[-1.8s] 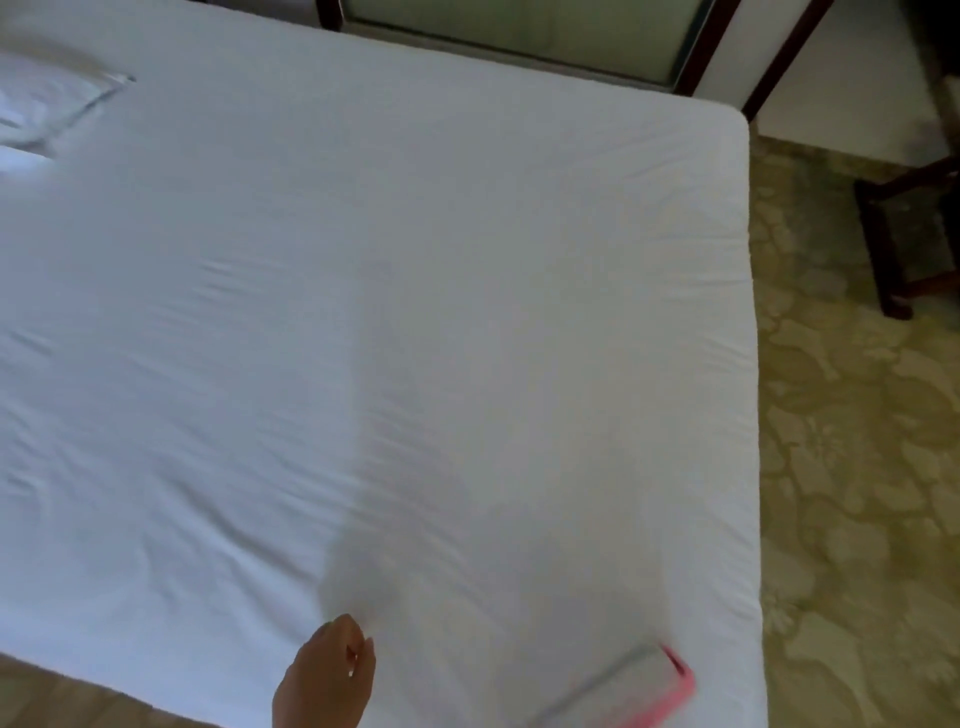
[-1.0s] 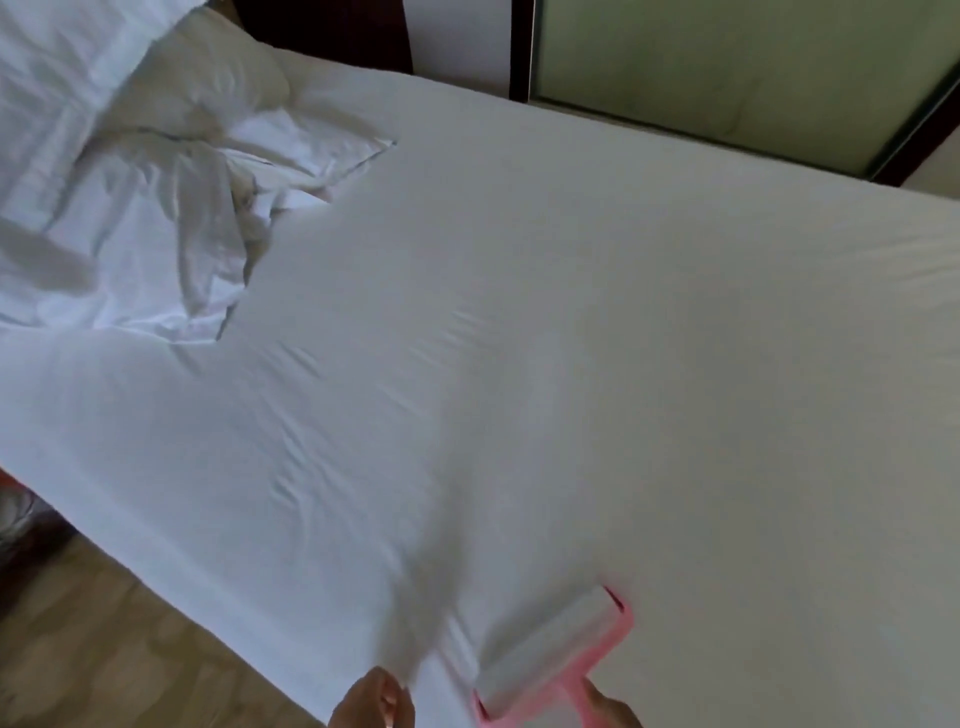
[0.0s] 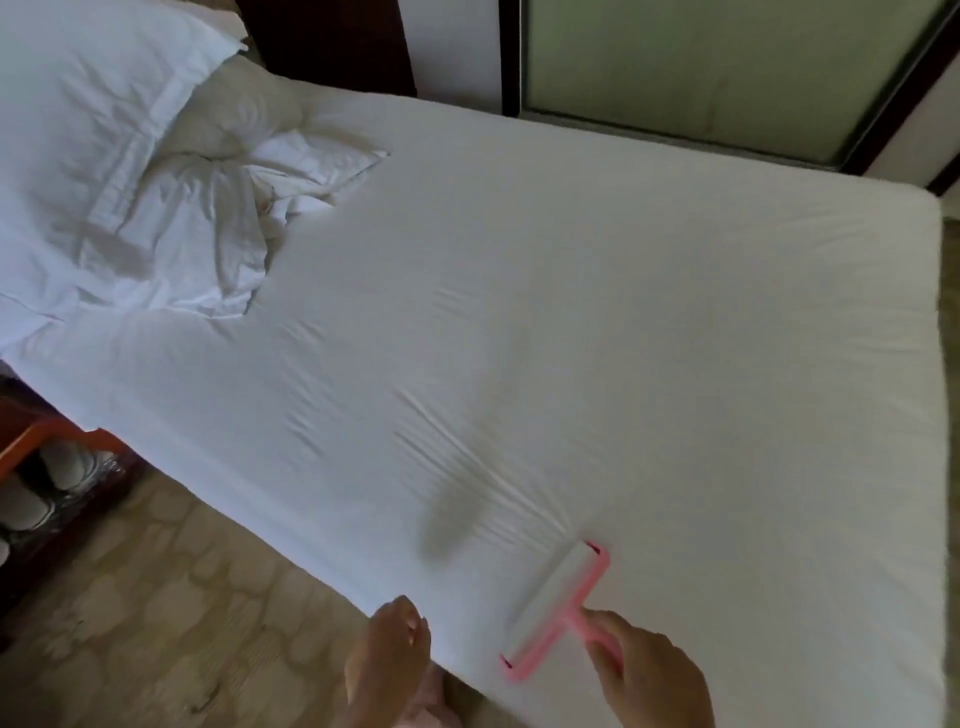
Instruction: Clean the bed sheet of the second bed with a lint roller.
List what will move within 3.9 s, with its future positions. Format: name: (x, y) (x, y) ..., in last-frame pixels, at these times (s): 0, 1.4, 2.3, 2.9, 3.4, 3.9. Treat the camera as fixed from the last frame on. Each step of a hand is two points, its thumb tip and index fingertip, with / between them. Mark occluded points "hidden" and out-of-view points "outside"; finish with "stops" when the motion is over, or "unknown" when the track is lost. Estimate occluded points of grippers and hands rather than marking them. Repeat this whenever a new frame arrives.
pink lint roller: (561, 612) outside outside outside outside outside
left hand: (421, 614)/(418, 630) outside outside (949, 34)/(958, 37) (878, 23)/(890, 18) (722, 78)/(733, 69)
right hand: (581, 630)/(564, 587) outside outside outside outside outside

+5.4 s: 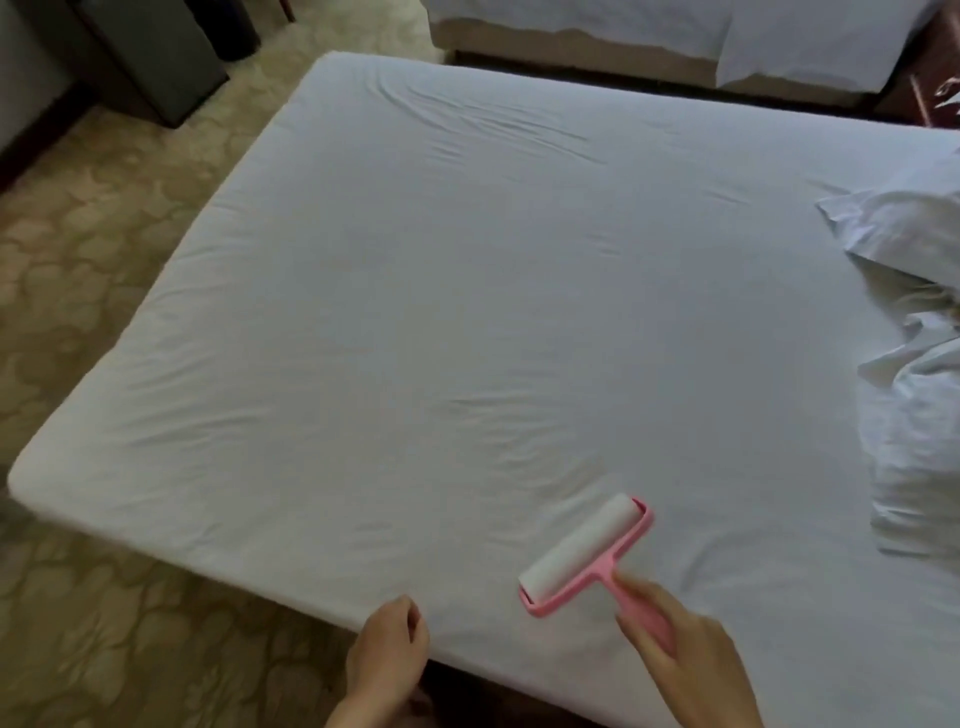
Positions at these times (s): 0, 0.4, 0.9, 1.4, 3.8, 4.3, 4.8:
pink lint roller: (593, 561) (502, 397) (660, 618) (736, 575) (211, 432) (208, 501) (332, 437)
left hand: (420, 608)/(413, 628) (407, 575)/(403, 590) (478, 595)/(475, 612) (523, 592)/(522, 610) (160, 552)/(158, 553) (135, 569)/(140, 563) (205, 566)/(209, 564)
right hand: (614, 628)/(601, 577) (513, 417)/(513, 393) (684, 668)/(711, 661) (745, 636)/(748, 592) (213, 456)/(227, 427) (204, 562)/(225, 504) (329, 473)/(349, 442)

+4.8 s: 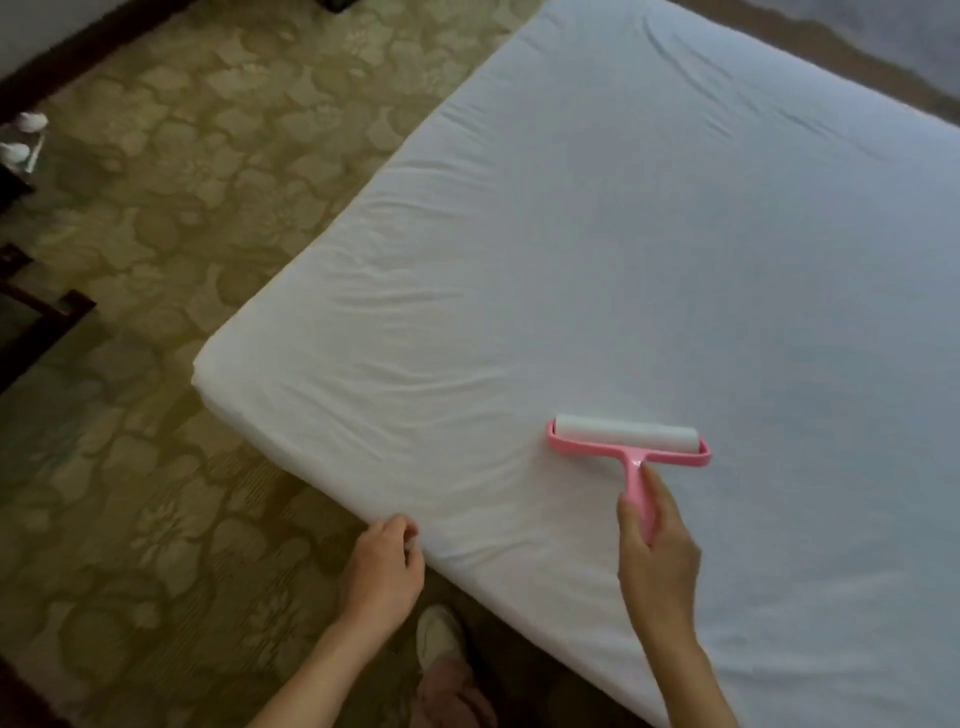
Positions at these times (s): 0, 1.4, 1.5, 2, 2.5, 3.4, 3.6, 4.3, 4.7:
pink lint roller: (630, 447) outside outside outside outside (376, 516) (251, 405) outside outside
left hand: (413, 535)/(415, 533) outside outside outside outside outside outside (0, 28)/outside outside
right hand: (630, 492)/(645, 458) outside outside outside outside (373, 619)/(399, 636) (233, 480)/(270, 487) outside/(152, 5) outside

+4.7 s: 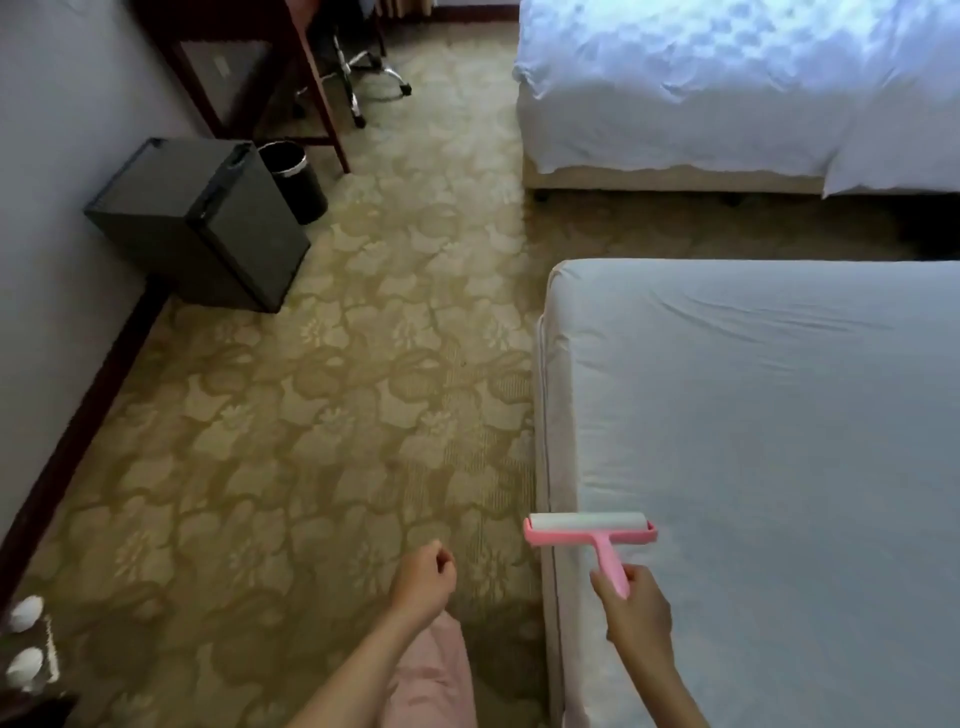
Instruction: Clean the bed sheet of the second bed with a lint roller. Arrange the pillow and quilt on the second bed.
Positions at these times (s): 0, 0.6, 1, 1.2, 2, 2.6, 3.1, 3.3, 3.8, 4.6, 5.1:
pink lint roller: (594, 534) (508, 329) (518, 204) (558, 122) (697, 117) (956, 86) outside outside outside outside outside
left hand: (448, 560)/(456, 569) (381, 316)/(382, 317) (417, 229)/(420, 224) (450, 139)/(453, 133) (633, 50)/(635, 53) (892, 25)/(894, 26) outside outside outside outside outside
right hand: (594, 570)/(603, 575) (490, 329)/(493, 341) (511, 187)/(511, 198) (542, 118)/(542, 127) (689, 87)/(677, 108) (954, 55)/(942, 69) outside outside outside outside outside

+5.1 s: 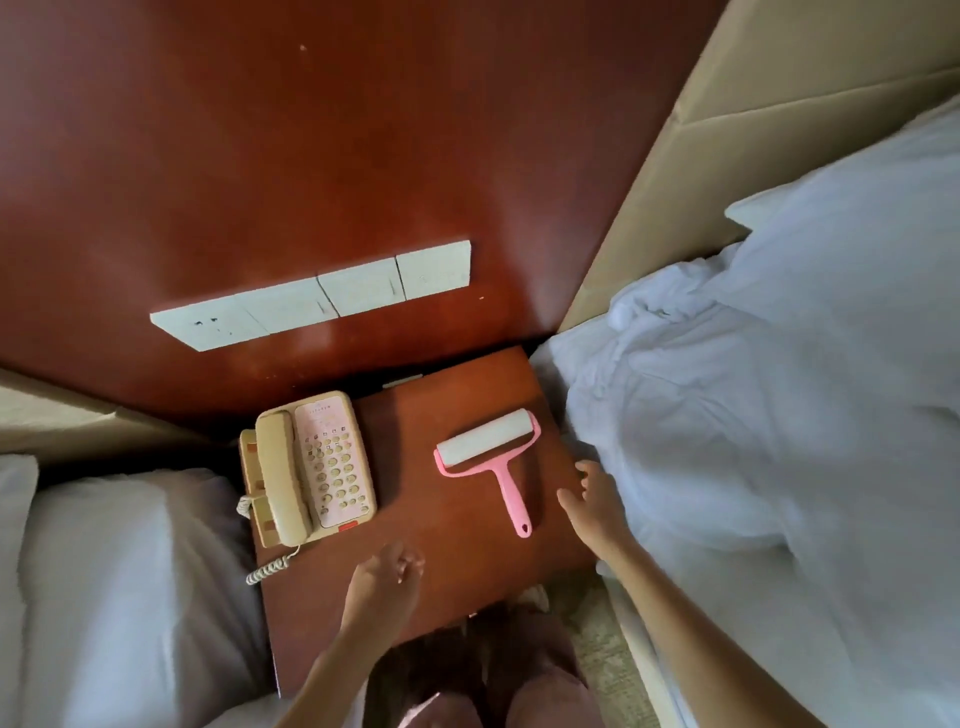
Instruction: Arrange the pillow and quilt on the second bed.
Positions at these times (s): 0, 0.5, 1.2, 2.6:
stack of white pillows: (870, 345) (870, 345) (902, 398) outside
left hand: (411, 562)/(425, 565) (821, 369)/(839, 380) outside/(941, 280) outside
right hand: (560, 483)/(577, 460) outside outside outside

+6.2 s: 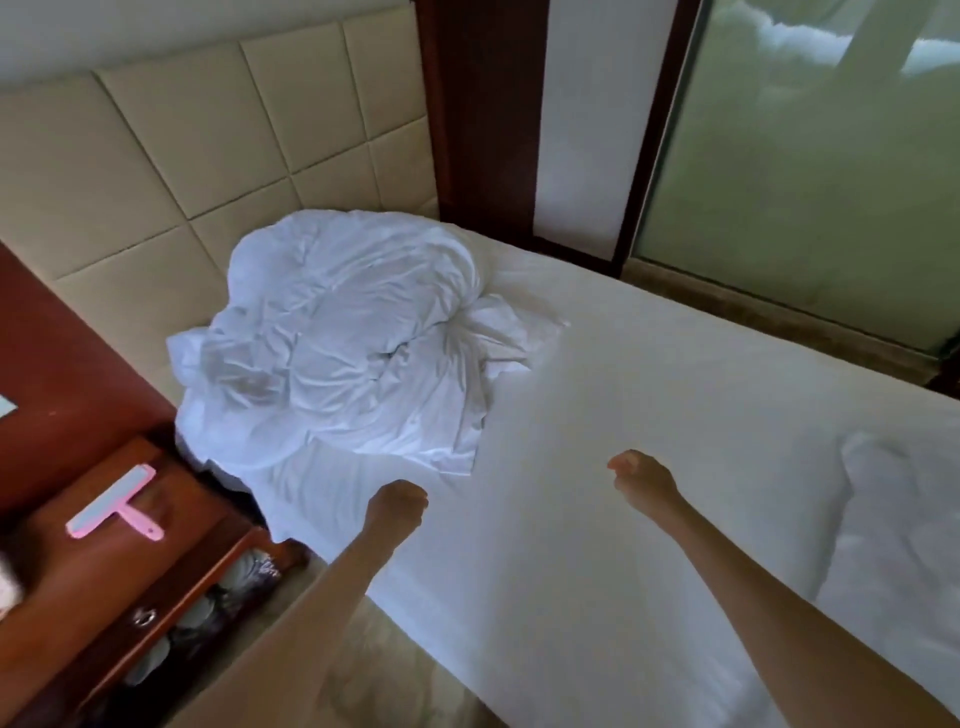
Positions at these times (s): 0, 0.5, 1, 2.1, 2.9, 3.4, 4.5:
stack of white pillows: (900, 555) (900, 555) (900, 555) (900, 555) (900, 555) (900, 555) outside
white quilt: (353, 342) (353, 342) (353, 342) (388, 355) (621, 448) (646, 480) (646, 480)
right hand: (623, 483)/(608, 469) (433, 367)/(441, 361) (391, 296)/(425, 300) (393, 303)/(418, 326) (721, 355)/(745, 371) (752, 497)/(766, 496) outside

